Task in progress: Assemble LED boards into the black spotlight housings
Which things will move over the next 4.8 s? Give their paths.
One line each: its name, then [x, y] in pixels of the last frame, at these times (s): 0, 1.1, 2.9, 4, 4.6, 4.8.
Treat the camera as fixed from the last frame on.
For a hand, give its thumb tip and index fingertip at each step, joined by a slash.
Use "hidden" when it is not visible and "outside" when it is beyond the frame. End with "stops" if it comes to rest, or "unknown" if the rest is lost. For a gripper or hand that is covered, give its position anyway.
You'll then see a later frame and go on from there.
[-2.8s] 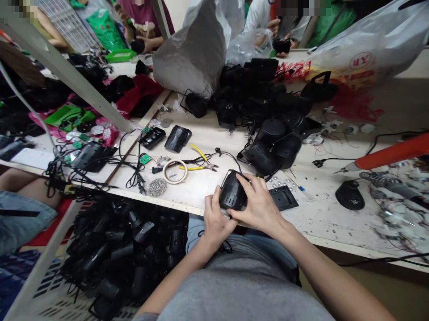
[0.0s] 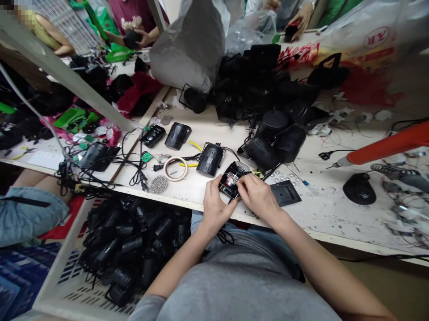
black hollow housing half: [233, 179] [235, 171] stops
white LED board with motor: [233, 180] [283, 190] [286, 196] stops
green circuit board with black power cord: [227, 191] [242, 204] [250, 195] stops
soldering iron: [412, 179] [412, 179] [412, 179] outside [351, 276] [349, 275]
left hand: [234, 195]/[221, 175] [213, 223]/[210, 227] [273, 209]/[280, 212] [280, 210]/[279, 209] stops
right hand: [238, 182]/[238, 187] [284, 194]/[283, 197] [294, 206]/[286, 204] [374, 254]/[392, 242] [313, 239]/[314, 232] [312, 239]/[313, 233]

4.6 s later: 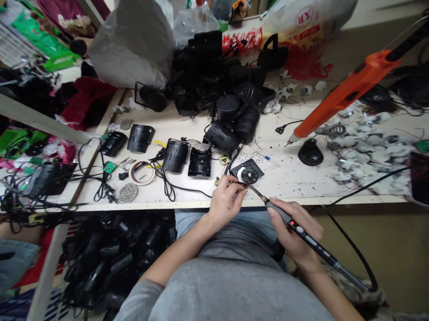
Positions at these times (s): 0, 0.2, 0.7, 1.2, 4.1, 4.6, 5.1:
soldering iron: [298, 229] [297, 229] [296, 235] [295, 235] [266, 265] [371, 234] outside
right hand: [271, 207]/[268, 200] [270, 207]/[268, 201] [268, 209]/[265, 203] [267, 208]/[265, 201] [234, 234]/[226, 224] unknown

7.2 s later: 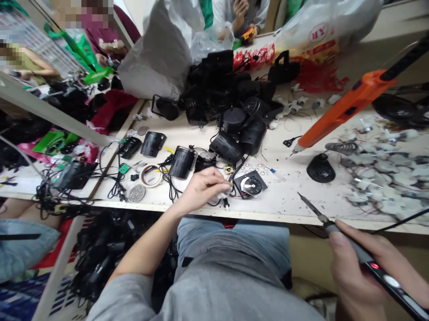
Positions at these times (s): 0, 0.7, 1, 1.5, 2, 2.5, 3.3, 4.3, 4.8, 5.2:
soldering iron: [370, 263] [314, 267] [326, 274] [311, 258] [299, 244] [292, 240] [297, 245] [311, 251] [302, 245] [295, 239]
left hand: [231, 184]/[233, 186] [230, 199]/[227, 197] [244, 204]/[246, 203] [244, 197]/[244, 203] stops
right hand: [328, 224]/[333, 225] [298, 223]/[299, 219] [300, 228]/[300, 225] [287, 228]/[283, 224] [274, 221]/[269, 215] [271, 219]/[267, 213] [274, 223]/[271, 216] [282, 225]/[278, 217] [276, 223]/[273, 217] [271, 219]/[268, 212]

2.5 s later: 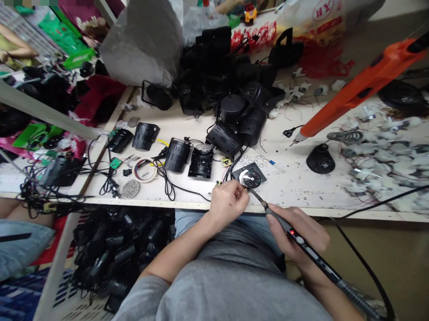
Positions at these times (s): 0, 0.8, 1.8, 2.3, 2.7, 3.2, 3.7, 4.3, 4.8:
soldering iron: [298, 240] [304, 245] [320, 252] [310, 246] [302, 239] [300, 236] [304, 242] [327, 248] outside
left hand: [243, 190]/[241, 196] [244, 191]/[242, 196] [242, 191]/[244, 194] [240, 190]/[243, 194] [241, 190]/[242, 195] [241, 190]/[241, 195] [241, 190]/[241, 195] [242, 192]/[243, 195] [242, 188]/[236, 180]
right hand: [270, 213]/[267, 207] [274, 217]/[271, 210] [282, 218]/[278, 211] [276, 216]/[273, 211] [271, 213]/[268, 206] [270, 213]/[266, 206] [274, 217]/[270, 210] [292, 218]/[291, 210] [396, 137]/[388, 136]

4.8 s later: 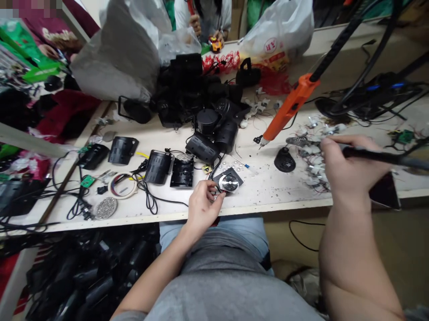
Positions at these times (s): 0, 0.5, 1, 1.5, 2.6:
soldering iron: [369, 155] [318, 161] [318, 161] hidden hidden
orange electric screwdriver: [290, 108] [290, 108] [303, 122] [300, 157] [278, 165]
left hand: [222, 192]/[216, 186] [231, 189]/[225, 171] [235, 195]/[235, 169] [237, 196]/[235, 178] [238, 195]/[234, 181]
right hand: [326, 140]/[322, 140] [268, 165]/[282, 154] [269, 137]/[279, 110] [265, 193]/[249, 123] [319, 187]/[233, 159]

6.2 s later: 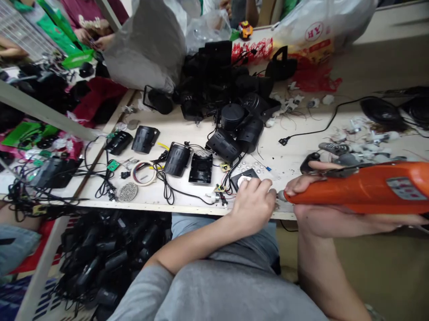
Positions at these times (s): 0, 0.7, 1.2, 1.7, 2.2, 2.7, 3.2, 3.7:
white LED board with motor: [245, 182] [239, 184] [235, 186] [243, 185] [243, 184] [243, 185] [242, 184] [245, 186]
orange electric screwdriver: [362, 189] [340, 176] [327, 168] [312, 175] [362, 183] [317, 164] [336, 164] [279, 155]
flat black rectangular plate: [245, 177] [245, 177] [245, 177] [245, 186] stops
left hand: [272, 199]/[268, 195] [253, 188]/[252, 187] [241, 195]/[223, 184] [247, 194]/[241, 181] [245, 192]/[241, 177] [246, 191]/[243, 177] [244, 190]/[241, 174] [236, 186]/[234, 189]

